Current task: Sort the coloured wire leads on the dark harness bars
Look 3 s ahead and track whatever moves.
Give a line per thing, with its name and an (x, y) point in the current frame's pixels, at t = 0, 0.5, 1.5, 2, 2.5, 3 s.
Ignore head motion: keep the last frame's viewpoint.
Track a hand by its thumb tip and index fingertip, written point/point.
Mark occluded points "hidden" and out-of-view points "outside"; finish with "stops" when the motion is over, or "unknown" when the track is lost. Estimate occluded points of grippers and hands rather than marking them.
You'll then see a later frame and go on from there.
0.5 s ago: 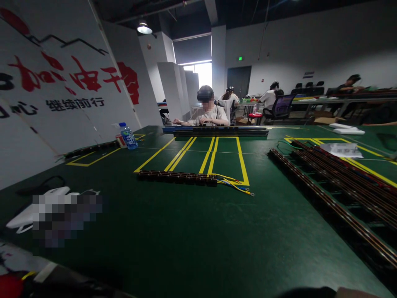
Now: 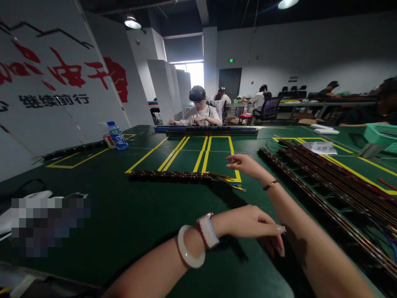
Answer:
short dark harness bar with coloured leads: (171, 176) (171, 178) (174, 172) (169, 171) (183, 149) (186, 148)
left hand: (291, 235)/(282, 255) (236, 200)/(239, 212) (219, 197)/(223, 199) (220, 200)/(225, 205) (220, 203)/(224, 206) (221, 198)/(224, 205)
right hand: (231, 166)/(229, 161) (218, 184)/(222, 185) (222, 170)/(222, 169) (199, 170)/(204, 165) (203, 155)/(207, 148) (214, 159)/(218, 152)

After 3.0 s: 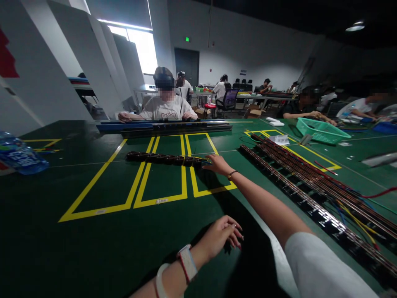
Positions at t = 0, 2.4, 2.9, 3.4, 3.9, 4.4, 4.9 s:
long dark harness bar with coloured leads: (293, 195) hidden (163, 198) (66, 228) (77, 227) (86, 223) (93, 221)
left hand: (237, 224)/(240, 228) (239, 233)/(244, 234) (256, 290)/(260, 284) unknown

